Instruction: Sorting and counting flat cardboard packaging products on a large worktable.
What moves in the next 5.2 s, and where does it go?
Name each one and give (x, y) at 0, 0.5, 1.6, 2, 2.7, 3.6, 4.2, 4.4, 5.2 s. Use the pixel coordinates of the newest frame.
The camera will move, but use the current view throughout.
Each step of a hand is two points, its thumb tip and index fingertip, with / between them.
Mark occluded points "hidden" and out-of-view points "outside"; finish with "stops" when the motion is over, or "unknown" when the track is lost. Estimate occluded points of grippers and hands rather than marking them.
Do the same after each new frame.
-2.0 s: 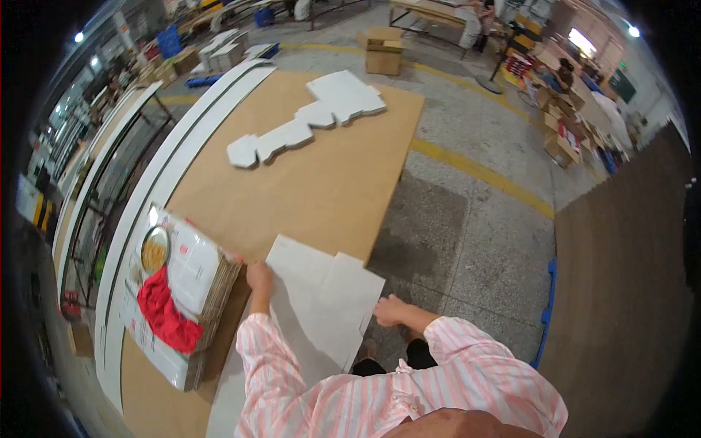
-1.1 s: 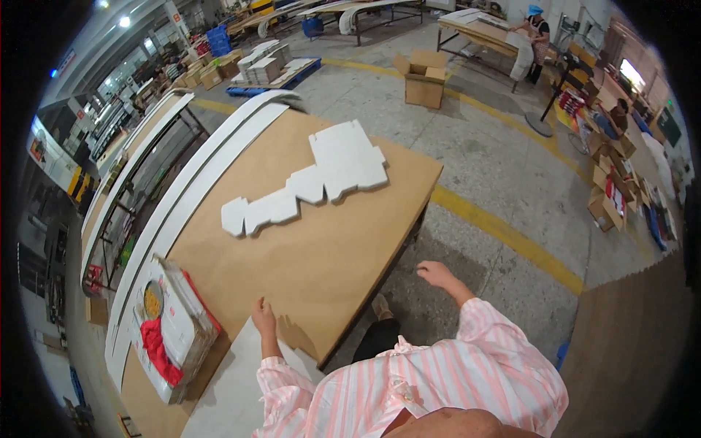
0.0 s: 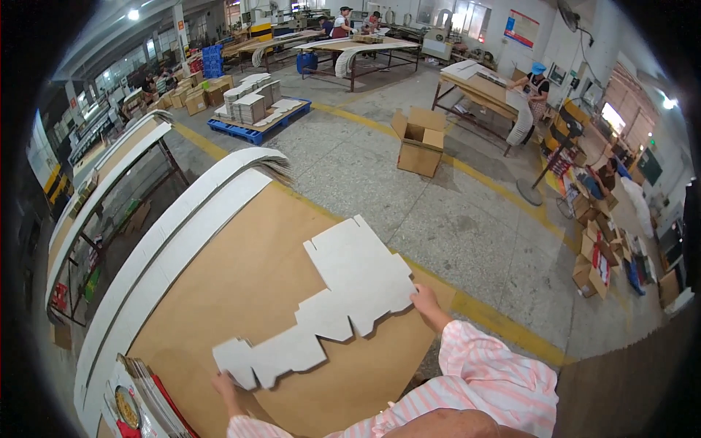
stack of white die-cut cardboard box blanks: (333, 307) (388, 325) (400, 294) (390, 337) (378, 353) (381, 337) (382, 317) (411, 313) (416, 320)
left hand: (225, 371)/(225, 373) outside (431, 339)/(422, 330) outside outside (325, 323)/(328, 329) (339, 314)/(329, 312) (372, 323)/(353, 318) (357, 343)/(362, 339)
right hand: (411, 296)/(413, 288) (430, 270)/(425, 262) (425, 264)/(421, 262) (422, 253)/(418, 247) (412, 254)/(411, 256) (436, 301)/(429, 296) (434, 300)/(428, 286) (441, 273)/(447, 242) (435, 277)/(420, 265)

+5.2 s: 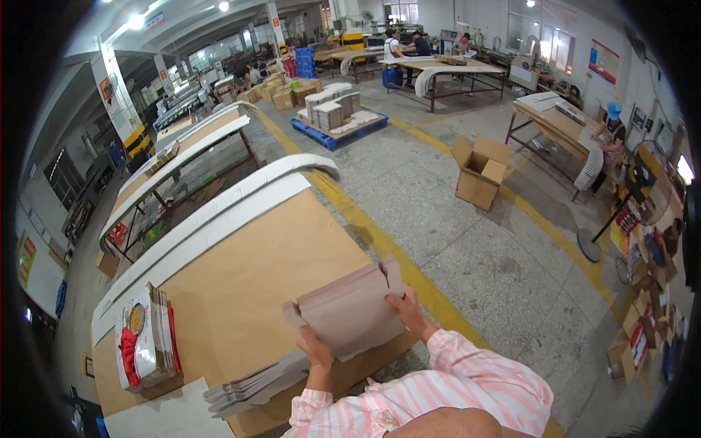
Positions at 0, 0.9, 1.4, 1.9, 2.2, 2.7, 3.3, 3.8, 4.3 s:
stack of white die-cut cardboard box blanks: (334, 326) (336, 336) (334, 335) (342, 332) (341, 334) (342, 338) (346, 339) (361, 340) (359, 351)
left hand: (302, 330)/(313, 332) (309, 346)/(296, 334) (276, 352)/(273, 343) (273, 348)/(286, 345) (280, 351)/(282, 340) (290, 360)/(282, 348) (287, 377)/(274, 370) (294, 379)/(281, 374) (294, 379)/(282, 372)
right hand: (388, 302)/(385, 288) (394, 319)/(392, 304) (392, 322)/(391, 304) (392, 314)/(396, 296) (409, 318)/(411, 301) (406, 311)/(408, 299) (412, 308)/(411, 303) (438, 301)/(430, 295) (444, 312)/(436, 310)

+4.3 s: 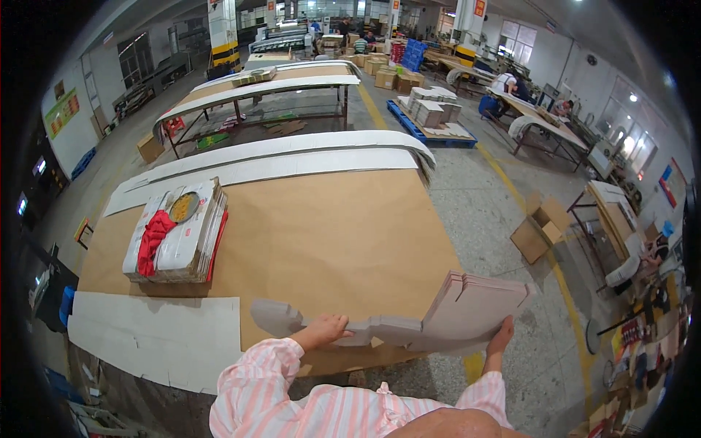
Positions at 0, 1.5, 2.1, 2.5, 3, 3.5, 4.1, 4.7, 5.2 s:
stack of white die-cut cardboard box blanks: (433, 328) (227, 404) (202, 368) (210, 366) (213, 363) (205, 359) (170, 357) (196, 363) (187, 366)
left hand: (352, 335)/(341, 324) (179, 410)/(176, 409) (158, 364)/(158, 366) (168, 362)/(169, 364) (171, 360)/(173, 363) (176, 358)/(178, 357) (137, 366)/(134, 358) (137, 361)/(144, 358) (123, 356)/(123, 354)
right hand: (510, 320)/(501, 317) (296, 357)/(307, 361) (257, 324)/(273, 331) (260, 320)/(277, 328) (259, 319)/(275, 323) (153, 335)/(158, 325) (137, 343)/(142, 340) (147, 344)/(153, 337) (247, 354)/(257, 342)

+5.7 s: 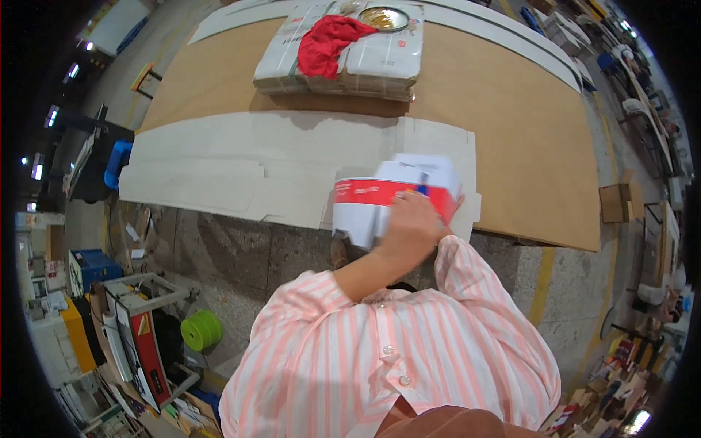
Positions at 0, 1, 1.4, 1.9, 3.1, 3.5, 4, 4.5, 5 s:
stack of white die-cut cardboard box blanks: (416, 192) (425, 178) (433, 183) (383, 203) (382, 194) (380, 203) (395, 200) (453, 188) (395, 204)
left hand: (425, 221)/(422, 199) (369, 197)/(366, 175) (415, 211)/(405, 183) (257, 204)/(257, 198) (254, 208)/(263, 195) (288, 210)/(284, 203) (300, 200)/(287, 198) (440, 220)/(444, 198) (284, 208)/(283, 203)
right hand: (425, 191)/(445, 179) (446, 200)/(465, 189) (446, 201)/(465, 189) (453, 199)/(472, 189) (468, 199)/(484, 190) (472, 199)/(488, 191) (441, 202)/(455, 183) (448, 204)/(458, 187) unknown

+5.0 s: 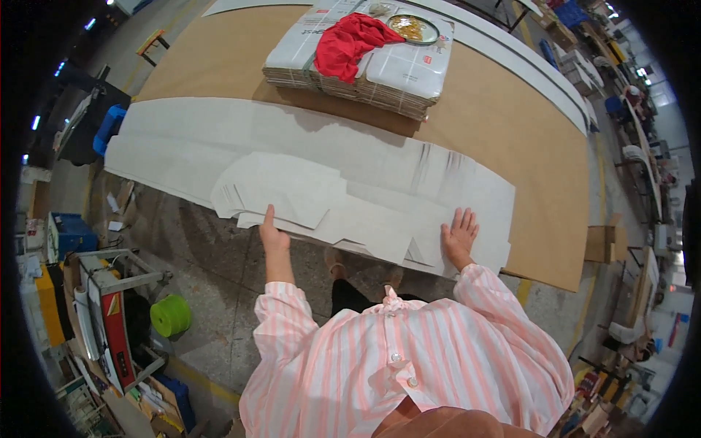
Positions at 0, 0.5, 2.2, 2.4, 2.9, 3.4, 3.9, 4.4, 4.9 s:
stack of white die-cut cardboard box blanks: (389, 219) (421, 207) (436, 216) (404, 222) (398, 223) (396, 222) (394, 226) (401, 226) (412, 221)
left hand: (273, 207)/(272, 200) (384, 224)/(381, 201) (387, 237)/(387, 216) (288, 207)/(288, 201) (285, 211)/(274, 206) (281, 212)/(270, 207) (280, 213)/(270, 209) (281, 211)/(270, 205) (333, 210)/(326, 196)

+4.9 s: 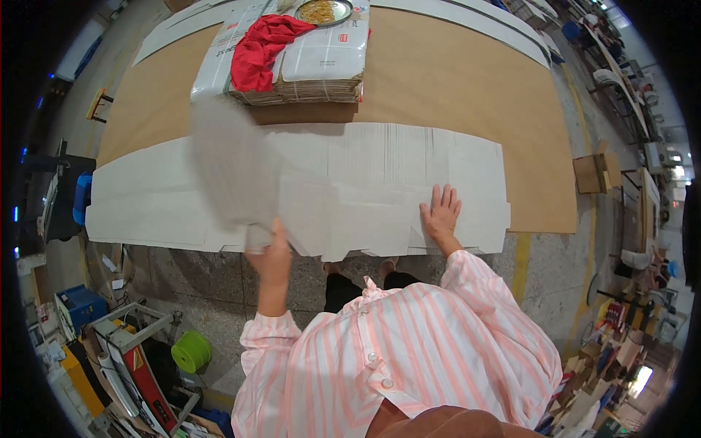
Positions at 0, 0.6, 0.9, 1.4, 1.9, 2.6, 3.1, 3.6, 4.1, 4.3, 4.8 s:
left hand: (278, 228)/(268, 216) (275, 226)/(265, 215) (239, 237)/(241, 231) (239, 235)/(239, 232) (241, 234)/(243, 235) (240, 236)/(245, 238) (248, 233)/(245, 236) (242, 232)/(247, 235) (239, 234)/(243, 234) (246, 233)/(244, 235) (238, 235)/(240, 231)

